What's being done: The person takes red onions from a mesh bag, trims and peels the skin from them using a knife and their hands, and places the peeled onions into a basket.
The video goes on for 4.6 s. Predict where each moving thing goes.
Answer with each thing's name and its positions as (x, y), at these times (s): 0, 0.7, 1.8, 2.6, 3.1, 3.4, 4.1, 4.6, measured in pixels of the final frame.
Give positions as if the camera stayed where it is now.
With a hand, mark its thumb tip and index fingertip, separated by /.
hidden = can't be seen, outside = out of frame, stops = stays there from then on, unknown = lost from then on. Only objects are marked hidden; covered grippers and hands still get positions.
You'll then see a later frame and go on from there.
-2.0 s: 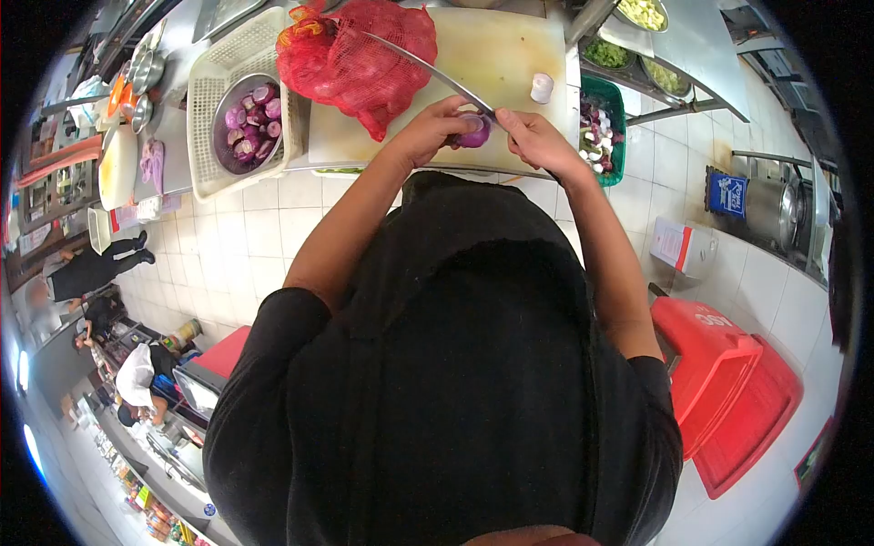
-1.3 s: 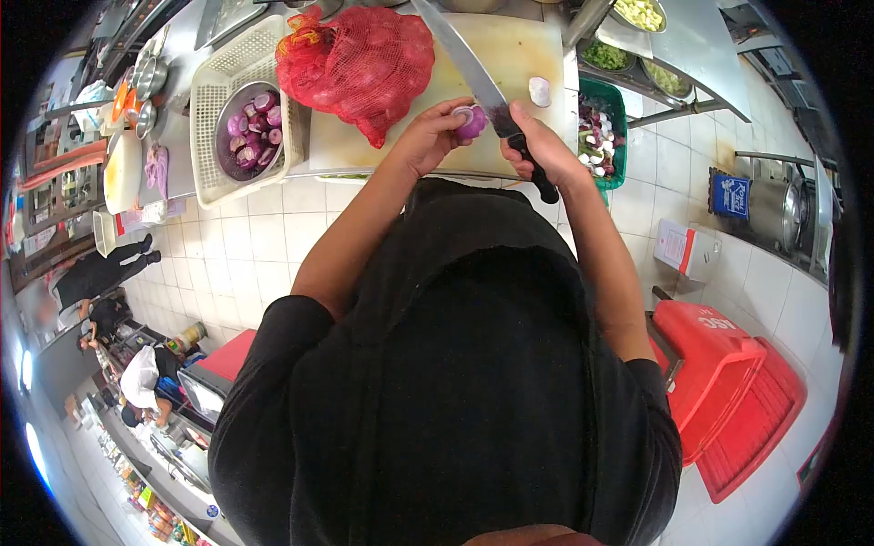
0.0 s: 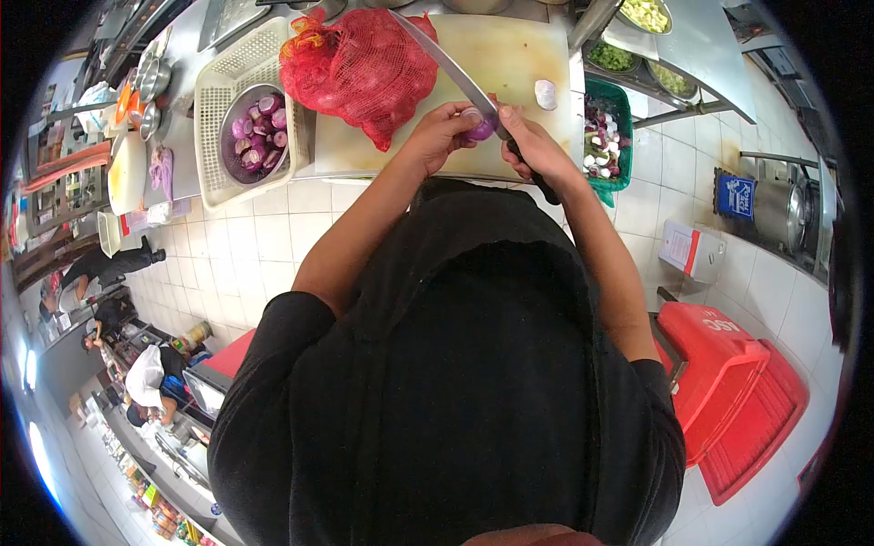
black-handled kitchen knife: (483, 104) (506, 101) (495, 97) (529, 111) (542, 146) (577, 146) (585, 186) (569, 199)
red onion: (478, 124) (478, 126) (480, 138) (438, 127) (431, 132) (429, 135) (419, 149) (418, 150)
onion skin scraps: hidden (492, 104) (501, 121) (501, 113) (545, 106) (588, 125) hidden hidden
left hand: (476, 113)/(480, 111) (478, 124)/(476, 108) (481, 144)/(469, 110) (442, 129)/(422, 104) (431, 135)/(416, 115) (430, 137)/(417, 117) (419, 154)/(413, 131) (416, 156)/(413, 134)
right hand: (503, 107)/(493, 133) (519, 94)/(525, 143) (516, 102)/(513, 135) (540, 114)/(532, 127) (556, 152)/(546, 170) (583, 146)/(573, 163) (599, 196)/(586, 206) (583, 207)/(573, 217)

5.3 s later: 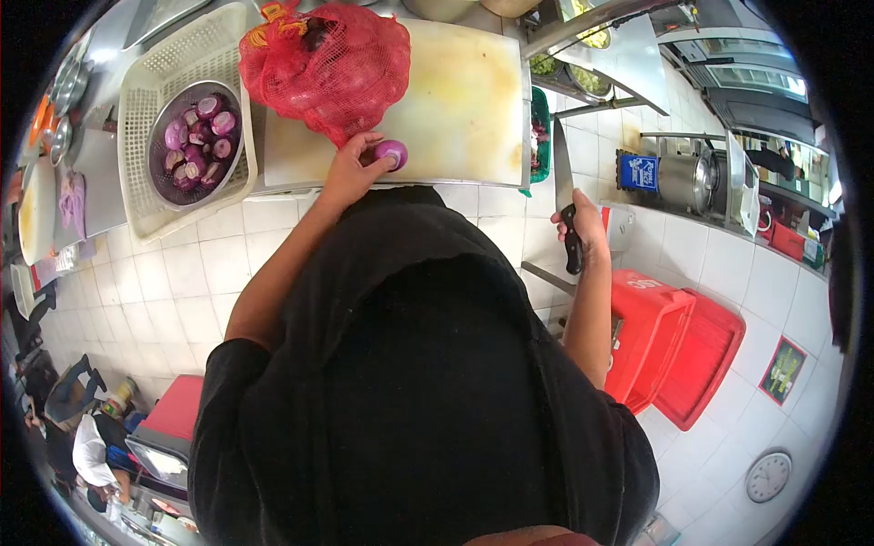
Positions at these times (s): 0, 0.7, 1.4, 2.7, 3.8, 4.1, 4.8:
black-handled kitchen knife: (564, 191) (565, 202) (531, 168) (563, 172) (516, 134) (515, 137) (510, 144)
red onion: (391, 154) (389, 154) (392, 154) (374, 160) (196, 100) stops
left hand: (393, 160)/(382, 138) (394, 159)/(383, 139) (390, 162)/(380, 140) (361, 174)/(352, 146) (176, 99)/(164, 87) (309, 62)/(312, 46) (318, 53)/(321, 35)
right hand: (577, 189)/(563, 202) (567, 206)/(555, 213) (537, 169)/(521, 178) (557, 168)/(541, 176) (491, 155)/(499, 158) stops

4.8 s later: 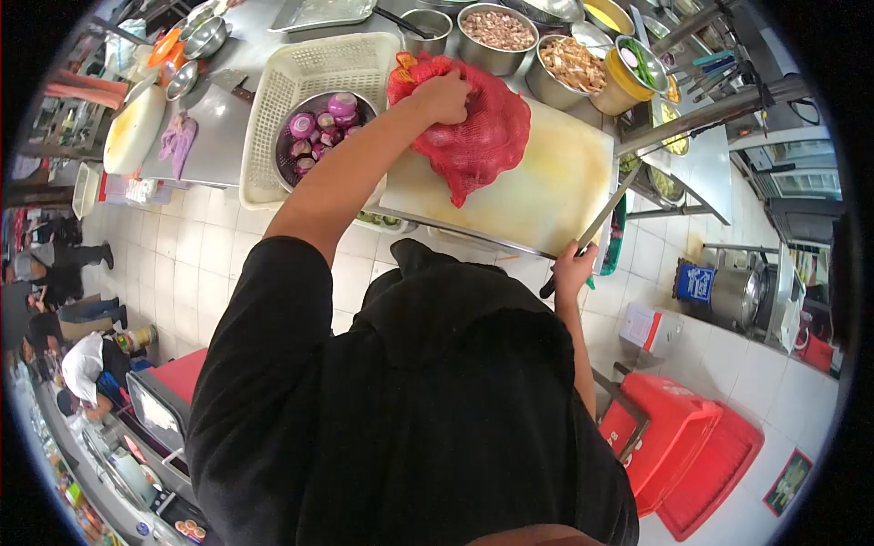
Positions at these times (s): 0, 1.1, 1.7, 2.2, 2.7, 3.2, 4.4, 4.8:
black-handled kitchen knife: (593, 231) (598, 227) (580, 226) (576, 234) (588, 230) (592, 232) (573, 205) (594, 208)
red onion: hidden (475, 135) (536, 199) (559, 205) (564, 205) (562, 205) (550, 209) (542, 193)
left hand: (458, 107)/(462, 93) (474, 134)/(465, 117) (542, 200)/(528, 182) (561, 207)/(553, 193) (571, 209)/(558, 191) (569, 211)/(558, 194) (549, 223)/(548, 202) (545, 200)/(532, 187)
right hand: (574, 241)/(580, 244) (588, 263)/(588, 260) (581, 269)/(581, 266) (579, 266)/(581, 264) (591, 268)/(597, 262) (601, 272)/(602, 265) (578, 240)/(579, 239) (590, 244)/(593, 241)

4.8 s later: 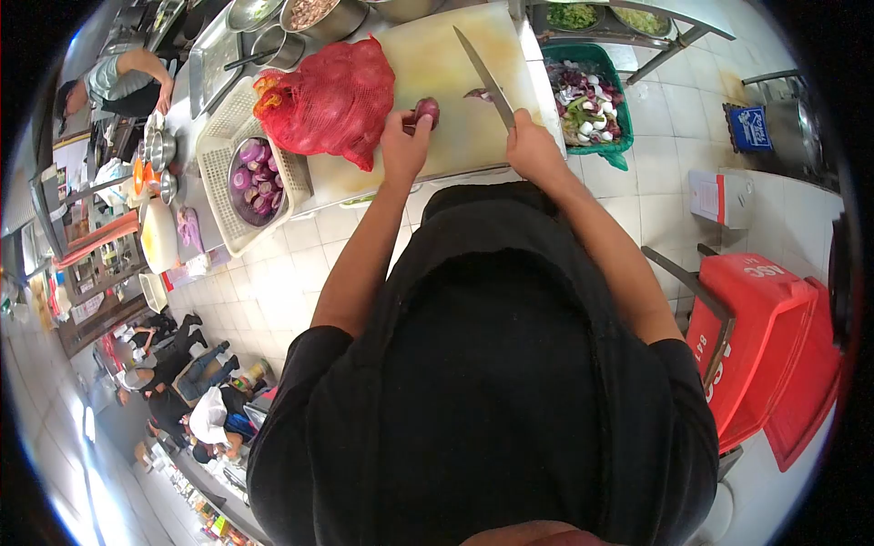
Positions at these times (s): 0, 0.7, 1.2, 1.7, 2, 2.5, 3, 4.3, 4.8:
black-handled kitchen knife: (493, 91) (453, 114) (448, 105) (442, 106) (441, 104) (437, 99) (442, 97) (461, 91) (442, 84)
onion end slice: (479, 94) (453, 112) (453, 112) (453, 112) (453, 112) (453, 112) hidden hidden hidden
left hand: (429, 118)/(413, 114) (426, 108)/(418, 97) (432, 105)/(422, 96) (431, 106)/(421, 97) (434, 108)/(422, 99) (433, 104)/(422, 94) (441, 105)/(424, 97) (417, 127)/(413, 102) (409, 116)/(406, 93)
right hand: (511, 133)/(518, 128) (498, 153)/(499, 146) (490, 148)/(492, 142) (486, 152)/(486, 142) (484, 150)/(482, 139) (471, 137)/(472, 129) (474, 140)/(475, 130) (496, 87)/(468, 137) (472, 99)/(458, 135)

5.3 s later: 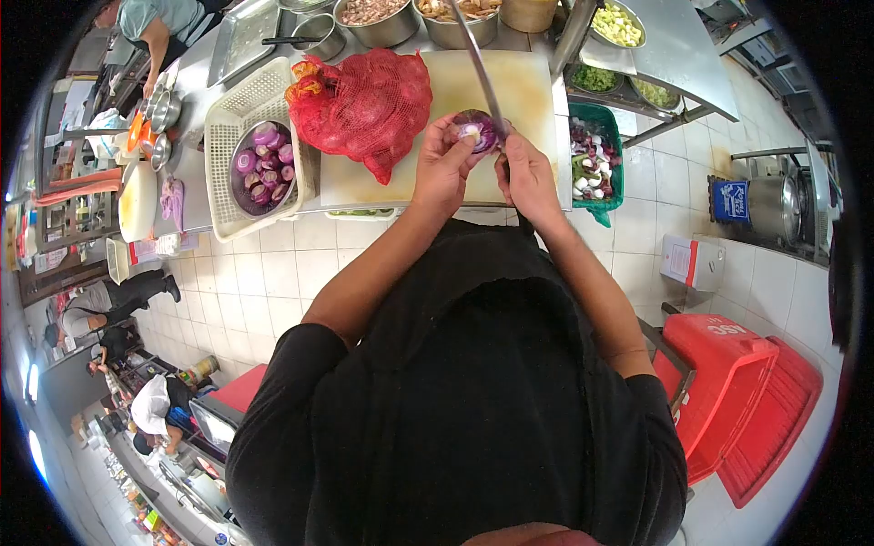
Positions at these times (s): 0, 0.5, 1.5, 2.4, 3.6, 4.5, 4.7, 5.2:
black-handled kitchen knife: (493, 106) (498, 139) (463, 105) (478, 118) hidden (501, 129) (500, 122) (490, 122)
red onion: (474, 132) (457, 134) (450, 124) (452, 140) (454, 156) (465, 146) (469, 144) (472, 141)
left hand: (469, 138)/(460, 116) (448, 134)/(455, 121) (457, 129)/(444, 111) (453, 144)/(447, 124) (463, 156)/(459, 137) (466, 148)/(458, 131) (470, 148)/(463, 129) (478, 146)/(468, 124)
right hand: (513, 134)/(493, 140) (509, 140)/(502, 158) (486, 119)/(474, 145) (495, 133)/(489, 131) (488, 152)/(486, 135) (521, 130)/(503, 165) (521, 128)/(497, 155) (510, 135)/(498, 167)

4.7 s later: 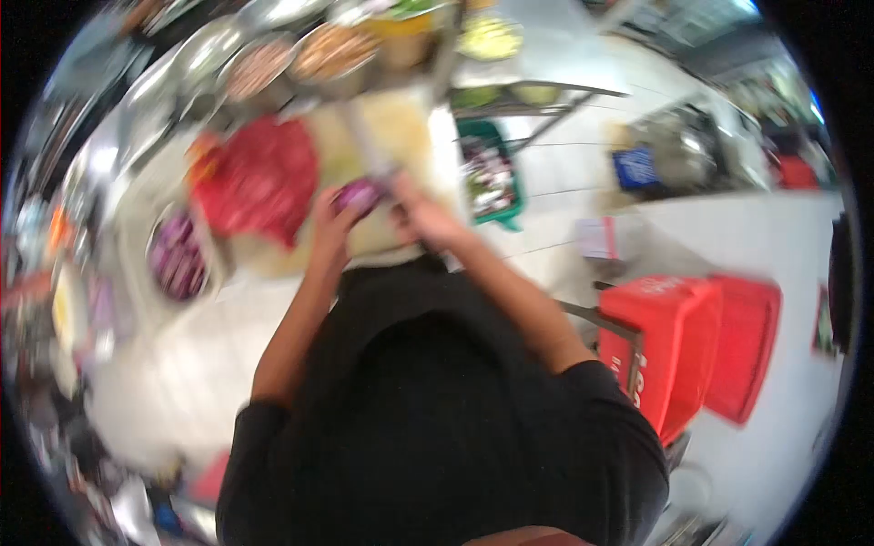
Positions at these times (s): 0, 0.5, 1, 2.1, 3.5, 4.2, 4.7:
black-handled kitchen knife: (381, 171) (371, 174) (376, 184) (364, 177) (353, 180) (368, 172) (374, 180)
red onion: (358, 198) (360, 195) (365, 201) (338, 198) (349, 201) (351, 202) (342, 199)
left hand: (359, 201)/(350, 184) (366, 198)/(354, 178) (372, 202)/(360, 185) (342, 197)/(330, 182) (354, 202)/(344, 185) (356, 204)/(344, 190) (338, 197)/(332, 187)
right hand: (401, 172)/(385, 202) (391, 183)/(387, 215) (390, 195)/(384, 177) (381, 186)/(376, 181) (371, 191)/(365, 190) (384, 181)/(384, 213) (386, 181)/(384, 190)

